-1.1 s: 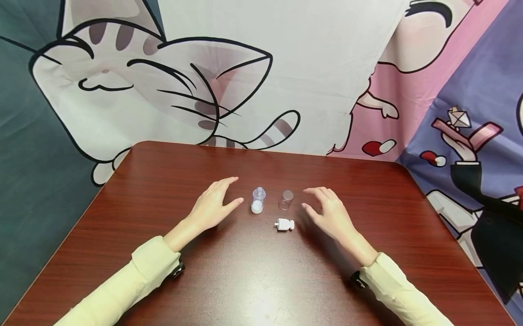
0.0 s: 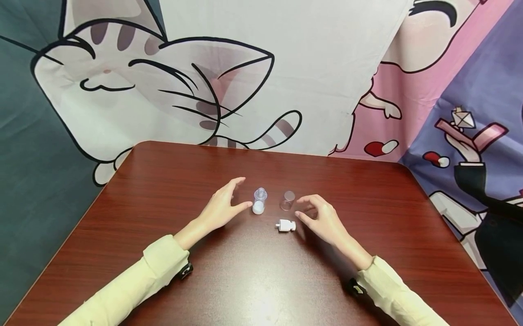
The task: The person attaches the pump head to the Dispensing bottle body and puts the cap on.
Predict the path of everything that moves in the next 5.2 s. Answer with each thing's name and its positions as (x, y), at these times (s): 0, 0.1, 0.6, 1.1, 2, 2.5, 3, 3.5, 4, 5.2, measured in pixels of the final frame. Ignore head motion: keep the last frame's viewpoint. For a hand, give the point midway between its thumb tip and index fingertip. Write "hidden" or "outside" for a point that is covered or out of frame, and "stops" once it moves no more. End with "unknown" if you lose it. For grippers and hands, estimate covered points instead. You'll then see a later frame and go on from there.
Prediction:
left hand: (248, 191) (249, 193) (251, 194) (253, 195) (256, 195) (258, 196) (260, 197) stops
right hand: (296, 209) (296, 210) (292, 212) (291, 214) (287, 216) (287, 216) (286, 217) (285, 221) (284, 224) (283, 228)

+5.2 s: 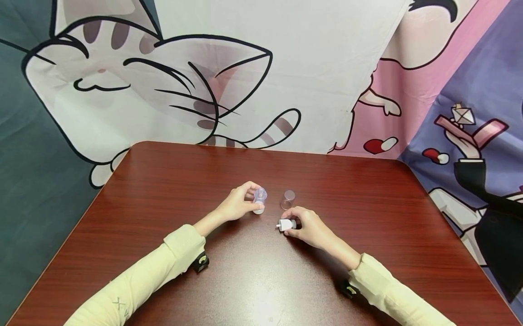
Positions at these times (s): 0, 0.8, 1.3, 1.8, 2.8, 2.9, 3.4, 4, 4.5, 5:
white pump head: (286, 225) (286, 224) (285, 223) (285, 222) (282, 222) (281, 222) (280, 221) (279, 218) (277, 217) (275, 216)
right hand: (283, 228) (284, 228) (282, 227) (282, 227) (279, 226) (279, 225) (277, 223) (275, 221) stops

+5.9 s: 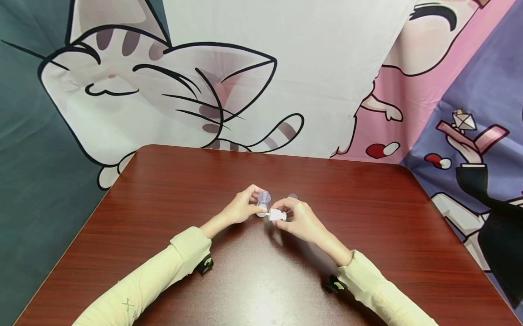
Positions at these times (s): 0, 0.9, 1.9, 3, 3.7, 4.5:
white pump head: (276, 215) (275, 212) (275, 209) (275, 206) (278, 201) (279, 194)
right hand: (272, 218) (271, 215) (271, 211) (272, 208) (274, 203) (275, 196)

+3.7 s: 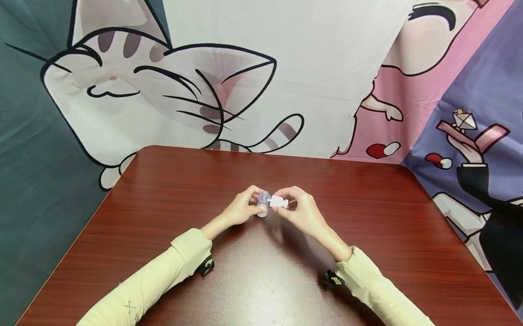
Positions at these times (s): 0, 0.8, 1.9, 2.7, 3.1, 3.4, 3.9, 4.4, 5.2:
white pump head: (278, 201) (278, 194) (274, 192) (273, 192) (271, 192) (271, 192) (270, 191) (268, 191) (266, 190)
right hand: (274, 203) (275, 196) (272, 194) (271, 194) (269, 194) (268, 194) (269, 192) (267, 190) (264, 189)

